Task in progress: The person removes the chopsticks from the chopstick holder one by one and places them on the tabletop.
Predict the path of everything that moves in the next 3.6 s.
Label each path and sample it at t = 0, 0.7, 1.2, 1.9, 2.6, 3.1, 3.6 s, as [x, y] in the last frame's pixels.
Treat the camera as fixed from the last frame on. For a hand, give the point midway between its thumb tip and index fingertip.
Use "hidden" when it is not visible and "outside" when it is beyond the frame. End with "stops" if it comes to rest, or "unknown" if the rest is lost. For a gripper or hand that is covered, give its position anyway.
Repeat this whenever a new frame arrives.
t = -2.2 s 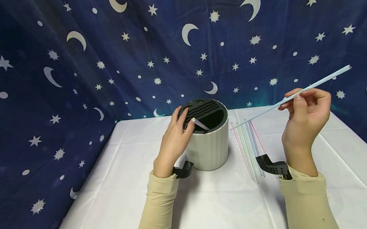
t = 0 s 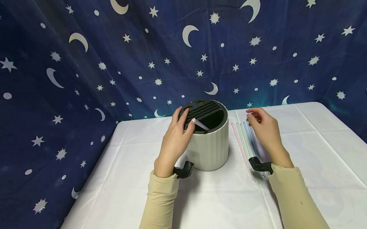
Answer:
purple chopstick: [202, 125] [202, 125] [202, 125] [238, 106] [292, 100] [270, 136] [267, 144]
right hand: [250, 113] [224, 115] [207, 128] [234, 108] [293, 94] [270, 124] [268, 135]

